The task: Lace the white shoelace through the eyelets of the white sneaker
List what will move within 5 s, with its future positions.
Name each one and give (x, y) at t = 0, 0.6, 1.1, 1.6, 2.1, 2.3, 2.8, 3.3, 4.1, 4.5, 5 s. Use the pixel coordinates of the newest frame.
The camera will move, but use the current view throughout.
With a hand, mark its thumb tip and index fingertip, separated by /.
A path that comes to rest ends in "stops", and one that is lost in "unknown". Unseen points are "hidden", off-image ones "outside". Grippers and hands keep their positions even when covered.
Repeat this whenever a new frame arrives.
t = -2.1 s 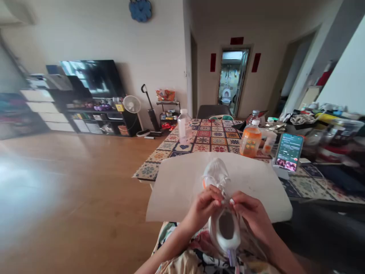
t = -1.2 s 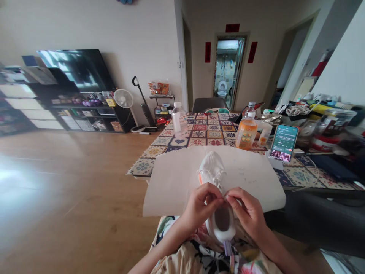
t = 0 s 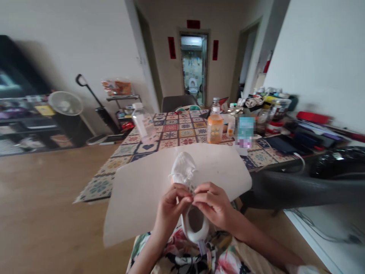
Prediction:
white shoelace: (192, 193) (192, 196) (194, 199) (196, 202) (196, 207) (192, 204) (190, 199) (191, 199) (200, 210) (196, 212) (195, 201)
left hand: (192, 198)/(189, 203) (182, 188)/(179, 186) (190, 201)/(191, 200) (190, 205)/(187, 211) (180, 208)/(179, 218) (162, 212)/(165, 219) (129, 229)/(123, 224) (126, 250)/(130, 254) (201, 217)/(198, 222) (199, 214)/(197, 218) (177, 195)/(175, 203)
right hand: (196, 204)/(192, 206) (195, 210)/(200, 204) outside/(244, 262) (203, 206)/(201, 208) (199, 211)/(198, 210) (207, 212)/(208, 209) (226, 198)/(221, 199) (245, 173)/(237, 180) (206, 209)/(205, 211) (202, 217)/(198, 224) (220, 201)/(221, 202)

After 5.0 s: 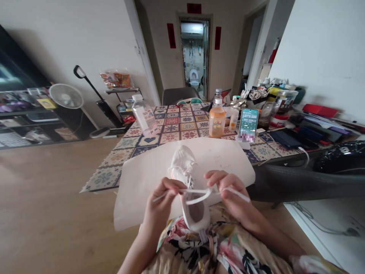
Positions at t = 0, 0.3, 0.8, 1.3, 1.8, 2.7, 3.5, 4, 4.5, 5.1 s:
white shoelace: (197, 194) (191, 189) (192, 192) (192, 192) (195, 188) (195, 184) (196, 190) (192, 191) (195, 191) (196, 196)
left hand: (178, 187)/(176, 195) (146, 177)/(145, 183) (178, 194)/(177, 204) (173, 202)/(172, 206) (194, 196)/(197, 202) (192, 190)/(191, 193) (194, 190)/(192, 193) (188, 186)/(183, 189) (185, 183)/(182, 178) (191, 196)/(192, 200)
right hand: (222, 194)/(223, 195) (236, 161)/(237, 169) (205, 193)/(209, 197) (210, 203)/(213, 202) (199, 190)/(197, 191) (197, 194)/(193, 187) (197, 194)/(197, 189) (197, 202)/(200, 203) (196, 205)/(199, 198) (240, 268)/(234, 256)

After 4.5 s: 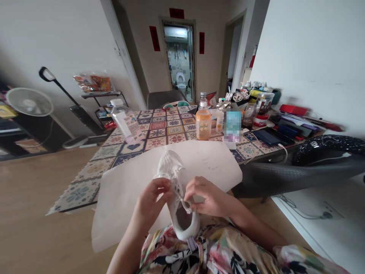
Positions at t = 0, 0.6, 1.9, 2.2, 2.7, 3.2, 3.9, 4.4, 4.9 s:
white shoelace: (182, 198) (182, 204) (179, 206) (176, 200) (183, 217) (190, 207) (185, 210) (179, 195) (180, 197)
left hand: (171, 191)/(168, 186) (178, 204)/(179, 207) (138, 216)/(145, 219) (94, 228)/(120, 225) (187, 221)/(187, 206) (187, 217)/(190, 224) (183, 212)/(182, 214) (128, 193)/(123, 197) (167, 205)/(165, 213)
right hand: (183, 212)/(186, 205) (225, 273)/(221, 261) (205, 207)/(207, 208) (231, 183)/(230, 186) (189, 220)/(184, 220) (193, 207)/(196, 213) (188, 219)/(184, 217) (222, 165)/(220, 176) (191, 197)/(196, 200)

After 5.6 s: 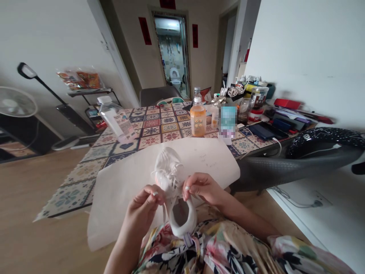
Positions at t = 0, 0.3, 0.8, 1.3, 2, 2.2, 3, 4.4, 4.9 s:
white shoelace: (175, 192) (175, 192) (178, 192) (177, 192) (174, 189) (174, 189) (175, 195) (178, 204) (179, 202)
left hand: (158, 198)/(158, 203) (169, 203)/(171, 211) (177, 199)/(176, 200) (177, 198)/(176, 198) (172, 192)/(172, 200) (172, 192)/(172, 199) (166, 183)/(166, 189) (174, 201)/(175, 199) (178, 203)/(177, 204)
right hand: (188, 193)/(188, 194) (180, 192)/(180, 197) (180, 195)/(180, 198) (179, 196)/(175, 194) (175, 210)/(172, 202) (180, 204)/(172, 205) (177, 215)/(181, 220) (202, 241)/(205, 237) (184, 199)/(179, 198)

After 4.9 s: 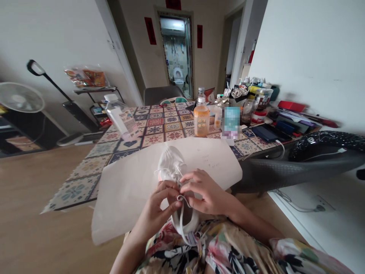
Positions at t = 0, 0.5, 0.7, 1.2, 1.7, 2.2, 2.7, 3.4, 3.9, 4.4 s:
white shoelace: (181, 200) (181, 203) (183, 204) (180, 193) (180, 192) (180, 209) (179, 207) (183, 202) (179, 204) (182, 200)
left hand: (181, 201)/(180, 203) (173, 208)/(169, 215) (159, 210)/(157, 218) (85, 238)/(119, 234) unknown
right hand: (186, 198)/(182, 196) (184, 206)/(185, 206) (192, 210)/(197, 208) (221, 180)/(223, 185) (219, 179)/(218, 186) (186, 218)/(180, 214) (186, 216)/(179, 215) (187, 201)/(185, 202) (183, 211)/(182, 210) (199, 204)/(198, 202)

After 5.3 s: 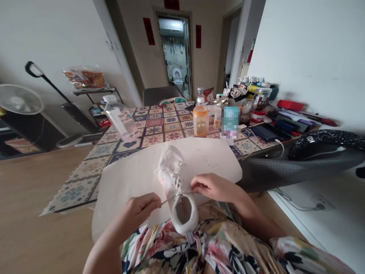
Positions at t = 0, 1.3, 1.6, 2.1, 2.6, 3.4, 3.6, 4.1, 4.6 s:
left hand: (162, 202)/(158, 212) (181, 197)/(180, 193) (179, 196)/(180, 197) (177, 195)/(178, 195) (178, 193)/(179, 195) (169, 179)/(171, 184) (168, 179)/(169, 184) (175, 196)/(174, 193) (177, 199)/(177, 196)
right hand: (193, 192)/(191, 193) (184, 196)/(183, 197) (184, 190)/(182, 193) (183, 195)/(178, 192) (181, 202)/(180, 199) (181, 213)/(187, 215) (182, 213)/(188, 215) (181, 197)/(183, 196) (181, 195)/(183, 195)

